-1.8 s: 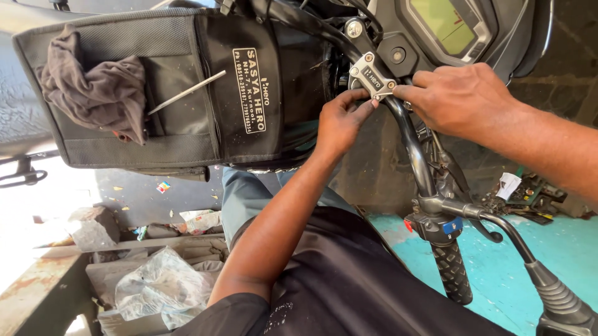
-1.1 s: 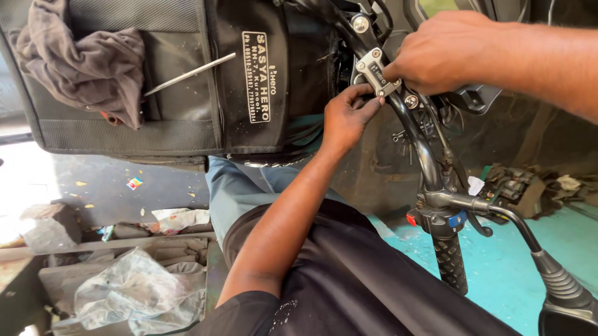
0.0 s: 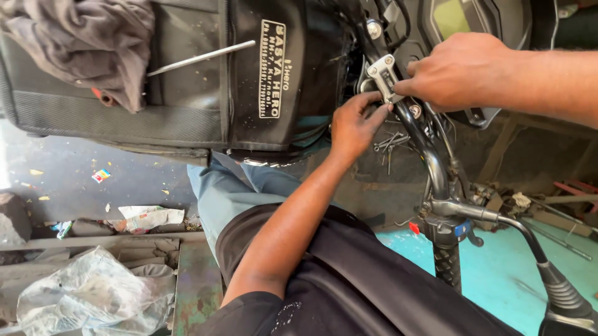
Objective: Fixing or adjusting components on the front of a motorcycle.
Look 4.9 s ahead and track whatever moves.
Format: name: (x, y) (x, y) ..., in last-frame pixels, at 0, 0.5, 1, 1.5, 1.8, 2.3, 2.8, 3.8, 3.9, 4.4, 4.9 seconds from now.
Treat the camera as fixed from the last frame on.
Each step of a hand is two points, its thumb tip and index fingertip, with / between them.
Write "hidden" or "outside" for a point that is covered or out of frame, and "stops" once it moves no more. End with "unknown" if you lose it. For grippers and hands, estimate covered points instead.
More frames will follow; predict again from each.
green-handled screwdriver: hidden hidden hidden hidden (387, 139) (383, 129) (379, 124) (374, 128) (373, 128) (371, 132) (374, 113)
left hand: (389, 106)/(380, 94) (387, 101)/(378, 90) (389, 98)/(381, 87) (382, 102)/(383, 95) (380, 113)/(388, 109) (383, 117)/(387, 109) (382, 117)/(387, 108) (383, 116)/(396, 107) (378, 116)/(388, 110) (394, 95)/(391, 94) (338, 84)/(347, 89)
right hand: (430, 93)/(402, 89) (420, 98)/(403, 87) (429, 82)/(402, 81) (394, 264)/(391, 245) (378, 152)/(387, 137) (378, 143)/(386, 128) (373, 140)/(382, 124) (370, 136)/(375, 124) (368, 137)/(374, 125) (365, 143)/(368, 132) (373, 126)/(380, 111)

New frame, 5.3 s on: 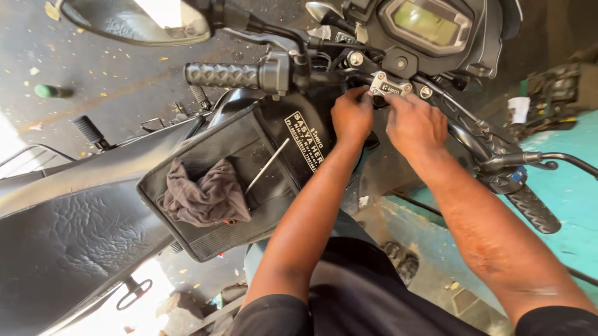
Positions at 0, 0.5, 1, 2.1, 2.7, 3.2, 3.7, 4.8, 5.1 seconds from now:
left hand: (369, 91)/(365, 87) (368, 91)/(367, 88) (367, 92)/(367, 89) (367, 91)/(367, 84) (364, 81)/(363, 78) (362, 84)/(359, 80) (365, 85)/(361, 82) (366, 87)/(362, 81) (348, 115)/(352, 118)
right hand: (392, 111)/(388, 97) (392, 107)/(389, 94) (396, 98)/(382, 89) (404, 95)/(382, 85) (382, 60)/(372, 69) (387, 58)/(362, 76) (387, 54)/(361, 79) (394, 58)/(365, 73) (410, 52)/(374, 57)

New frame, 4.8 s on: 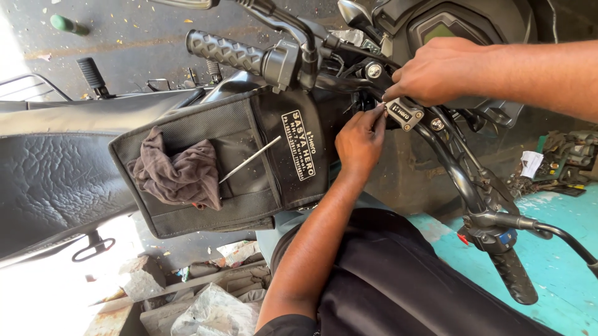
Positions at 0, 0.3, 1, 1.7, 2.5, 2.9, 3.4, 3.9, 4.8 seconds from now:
green-handled screwdriver: hidden (399, 91) (239, 197) (237, 185) stops
long metal wrench with red head: (245, 163) (245, 163) (245, 163) (245, 163) (245, 163) (245, 163) (245, 163) (245, 163) (388, 70)
grey-brown rag: (178, 172) (178, 172) (178, 172) (178, 172) (178, 172) (157, 172) (150, 215) (105, 161) (157, 150)
left hand: (384, 115)/(382, 108) (357, 138)/(360, 142) (180, 217)/(197, 203) (173, 219)/(178, 179) (188, 236)/(197, 200) (157, 240)/(165, 222) (141, 241)/(165, 243) (68, 193)/(90, 189) (169, 169)/(152, 155)
right hand: (421, 94)/(387, 100) (440, 94)/(402, 88) (258, 196)/(249, 190) (192, 228)/(184, 223) (199, 250)/(195, 242) (161, 219)/(122, 207) (127, 258)/(113, 247) (250, 239)/(244, 218) (380, 85)/(374, 63)

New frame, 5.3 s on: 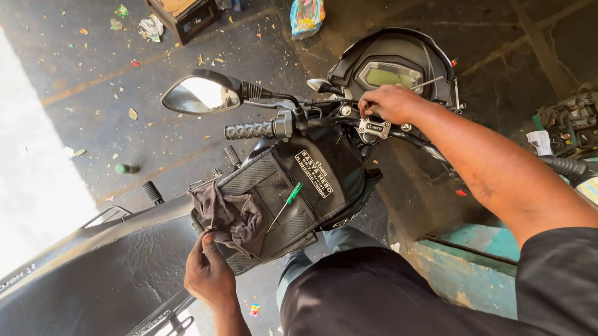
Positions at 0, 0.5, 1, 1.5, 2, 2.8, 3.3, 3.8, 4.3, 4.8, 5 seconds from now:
long metal wrench with red head: (402, 93) (385, 89) (388, 89) (395, 82) (395, 89) (402, 93) (403, 92) (400, 100) (403, 101) (401, 95) (398, 99)
left hand: (208, 236)/(204, 233) (216, 232)/(211, 228) (320, 198)/(314, 192) (374, 119)/(366, 114) (375, 122)/(367, 121) (368, 127)/(367, 121) (380, 122)/(372, 128) (395, 108)/(372, 113) (388, 113)/(381, 113) (381, 106)/(376, 103) (383, 113)/(377, 104)
right hand: (368, 110)/(363, 109) (371, 119)/(360, 118) (374, 122)/(363, 121) (380, 112)/(368, 108) (383, 108)/(380, 99) (385, 105)/(381, 103) (385, 111)/(386, 101) (400, 95)/(389, 87) (406, 96)/(399, 89) (400, 96)/(395, 90) (412, 97)/(399, 96)

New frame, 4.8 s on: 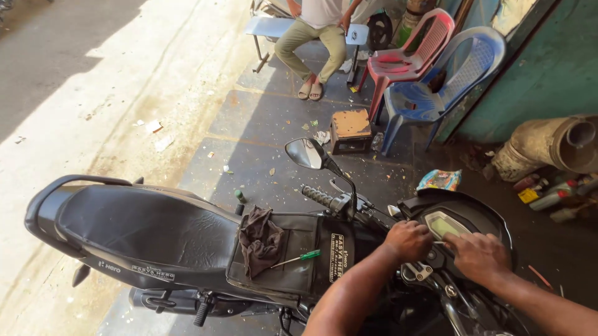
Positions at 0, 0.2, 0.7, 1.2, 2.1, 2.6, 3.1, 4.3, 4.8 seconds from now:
long metal wrench with red head: (447, 244) (443, 247) (446, 247) (433, 228) (428, 246) (436, 248) (436, 250) (444, 253) (441, 236)
left hand: (429, 246)/(426, 241) (429, 256)/(428, 245) (412, 251)/(407, 246) (412, 244)/(402, 243) (417, 270)/(406, 273) (419, 277)/(406, 278) (417, 274)/(407, 275) (421, 274)/(409, 272) (423, 255)/(415, 257)
right hand: (447, 246)/(446, 239) (458, 255)/(447, 245) (451, 250)/(449, 251) (449, 235)/(440, 233) (430, 248)/(427, 243) (435, 252)/(438, 245) (432, 255)/(439, 246) (439, 258)/(439, 254) (443, 239)/(436, 241)

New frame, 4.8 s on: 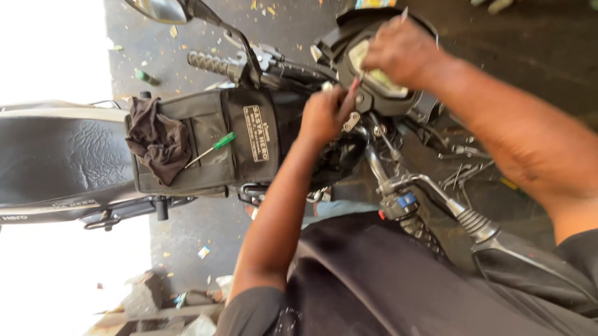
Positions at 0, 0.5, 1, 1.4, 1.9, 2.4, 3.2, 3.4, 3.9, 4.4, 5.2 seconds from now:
long metal wrench with red head: (372, 63) (367, 60) (354, 63) (377, 73) (347, 65) (339, 65) (339, 76) (340, 72) (347, 75) (365, 71) (369, 64)
left hand: (353, 95)/(347, 100) (352, 96)/(344, 102) (361, 104)/(350, 114) (358, 109)/(347, 114) (354, 102)/(344, 115) (350, 102)/(339, 117) (359, 107)/(347, 119) (354, 106)/(346, 115) (358, 111)/(350, 122) (360, 105)/(354, 118) (356, 108)/(346, 119)
right hand: (375, 67)/(368, 71) (365, 67)/(362, 67) (362, 65)/(352, 70) (379, 76)/(377, 78) (357, 69)/(345, 72) (347, 72)/(333, 68) (514, 35)/(494, 16) (364, 97)/(338, 74) (353, 107)/(345, 89) (359, 97)/(357, 85) (360, 91)/(357, 79)

